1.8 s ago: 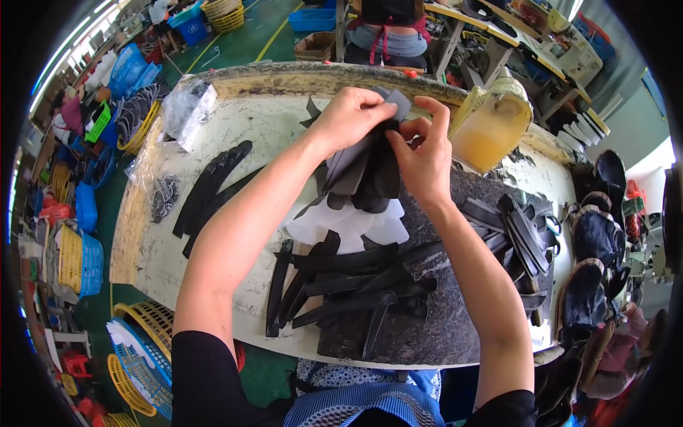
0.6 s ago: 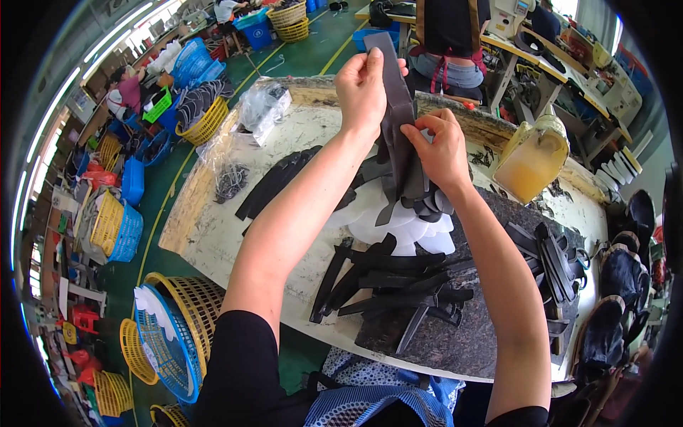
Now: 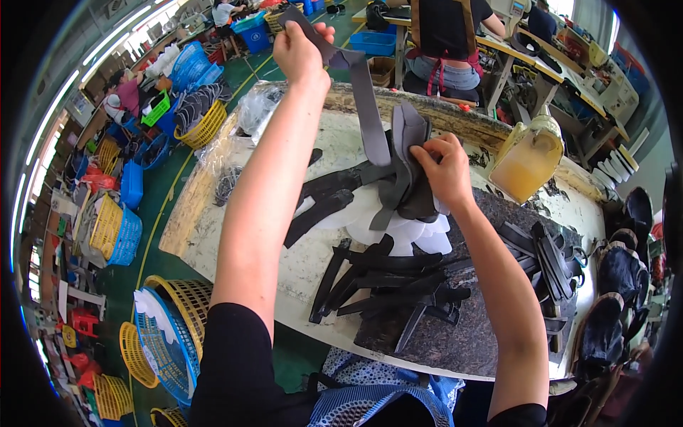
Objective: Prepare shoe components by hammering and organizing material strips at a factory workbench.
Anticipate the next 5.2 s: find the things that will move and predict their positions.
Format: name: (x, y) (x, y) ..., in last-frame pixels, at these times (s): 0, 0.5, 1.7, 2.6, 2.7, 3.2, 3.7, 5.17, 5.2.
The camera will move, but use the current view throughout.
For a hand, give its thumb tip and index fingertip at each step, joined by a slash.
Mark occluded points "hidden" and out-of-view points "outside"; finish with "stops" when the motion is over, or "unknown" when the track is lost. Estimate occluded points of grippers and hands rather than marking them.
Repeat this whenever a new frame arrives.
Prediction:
tangled bunch of grey strips: (411, 171) (418, 174) (418, 174) (412, 163) (414, 162) (426, 166) (413, 168) (421, 181) (421, 181)
grey material strip: (318, 41) (368, 49) (444, 188) (426, 194) (427, 197) (430, 223) stops
grey material strip: hidden hidden hidden (404, 116) (376, 110) (341, 116) (404, 169) (469, 338) (467, 339)
left hand: (289, 21)/(306, 27) (342, 19)/(363, 23) (390, 146)/(376, 134) (400, 106)/(397, 111) (369, 101)/(373, 108) (325, 100)/(339, 103) (413, 201)/(415, 194) (464, 339)/(472, 308) (464, 341)/(475, 312)
right hand: (413, 153)/(421, 152) (424, 111)/(446, 82) (458, 144)/(463, 145) (428, 148)/(433, 152) (429, 158)/(429, 160) (488, 151)/(495, 133) (401, 139)/(403, 134) (493, 366)/(495, 361) (489, 356)/(492, 350)

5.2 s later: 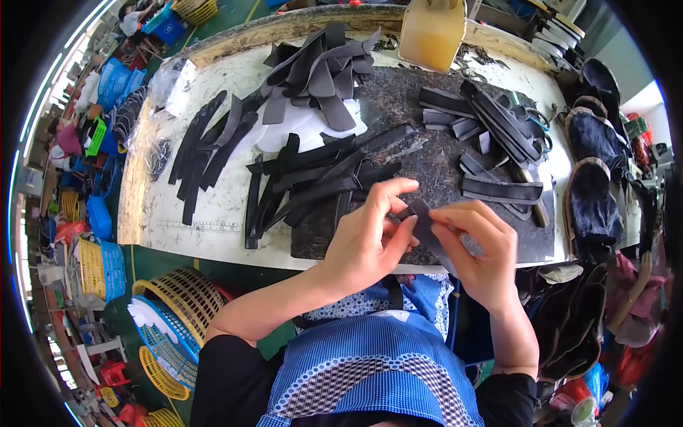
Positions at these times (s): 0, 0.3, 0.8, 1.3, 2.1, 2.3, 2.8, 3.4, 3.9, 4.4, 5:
tangled bunch of grey strips: (318, 69) (318, 69) (318, 69) (318, 69) (318, 69) (318, 69) (318, 69) (318, 69) (318, 69) (331, 61) (318, 77)
grey material strip: (427, 230) (419, 232) (425, 233) (397, 235) (406, 240) (413, 249) (410, 252) (422, 235) (502, 178) stops
black leather strip: hidden hidden hidden hidden (410, 232) (412, 238) (406, 242) (424, 241) (505, 182) stops
left hand: (410, 224)/(408, 183) (407, 229)/(421, 193) (397, 227)/(401, 211) (381, 265)/(379, 250) (355, 282)/(372, 252) (355, 284)/(373, 256) (368, 297)/(376, 279) (387, 286)/(404, 244) (354, 246)/(354, 227) (324, 55)/(313, 41) (306, 53)/(294, 65)
right hand: (447, 236)/(447, 226) (426, 227)/(429, 217) (474, 270)/(476, 278) (406, 243)/(400, 235) (413, 236)/(425, 238) (403, 245)/(411, 248) (397, 245)/(411, 253) (454, 231)/(466, 238) (544, 190)/(556, 186) (340, 165)/(382, 170) (319, 56)/(334, 67)

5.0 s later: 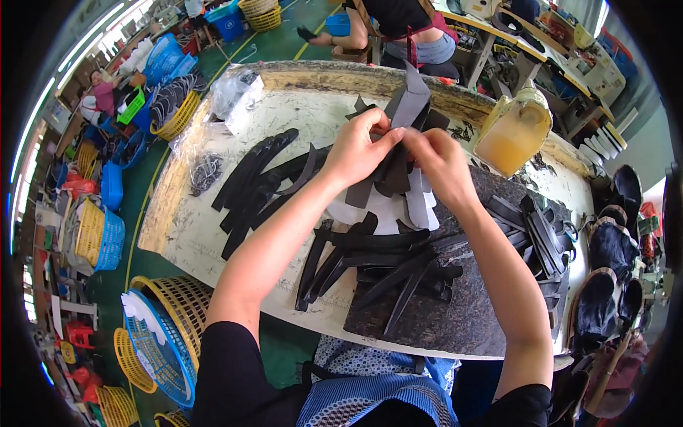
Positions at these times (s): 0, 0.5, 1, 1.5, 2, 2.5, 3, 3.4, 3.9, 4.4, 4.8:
tangled bunch of grey strips: (400, 155) (415, 132) (410, 148) stops
grey material strip: (409, 107) (325, 130) (348, 165) (445, 270) (495, 309) (479, 346) (489, 342) (476, 355) (466, 355) (460, 362) (451, 357)
left hand: (400, 129)/(383, 137) (306, 115)/(314, 116) (356, 185)/(354, 166) (436, 268)/(433, 260) (457, 300)/(470, 287) (467, 332)/(474, 323) (465, 339)/(472, 331) (460, 343)/(461, 336) (456, 331)/(454, 331) (457, 334)/(452, 338) (459, 363)/(458, 353)
right hand: (413, 139)/(419, 150) (421, 156)/(428, 163) (407, 152)/(421, 120) (459, 259)/(461, 249) (514, 303)/(503, 306) (484, 328)/(478, 329) (469, 338)/(481, 337) (466, 345)/(474, 341) (484, 336)/(479, 342) (480, 383)/(486, 376) (469, 350)/(481, 344)

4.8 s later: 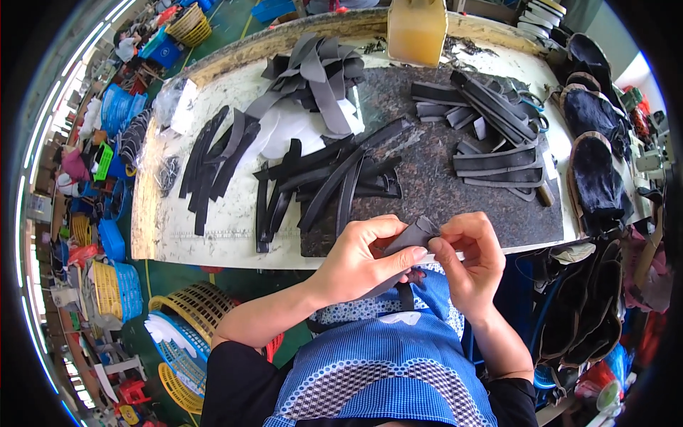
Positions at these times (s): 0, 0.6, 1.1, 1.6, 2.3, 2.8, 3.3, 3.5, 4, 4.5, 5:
grey material strip: (403, 248) (396, 281) (385, 281) (398, 253) (390, 235) (413, 224) (402, 239) (400, 242) (422, 222) (437, 222) (470, 156)
black leather strip: (348, 196) (348, 196) (348, 196) (348, 196) (326, 203) (429, 233) (409, 241) (409, 239) (433, 231) (446, 228) (480, 150)
left hand: (423, 258)/(423, 248) (401, 305)/(403, 296) (403, 298)/(407, 291) (412, 255)/(402, 248) (324, 248)/(316, 240) (376, 272)/(392, 256) (372, 276)/(383, 265) (376, 281)/(389, 269) (386, 272)/(398, 251) (404, 278)/(417, 254) (341, 204)/(334, 192)
right hand: (435, 241)/(445, 230) (436, 264)/(441, 259) (427, 290)/(430, 279) (423, 286)/(426, 256) (356, 180)/(326, 172) (427, 236)/(434, 237) (406, 242)/(418, 248) (406, 244)/(421, 245) (460, 209)/(467, 212) (465, 199)/(476, 202) (483, 146)/(489, 131)

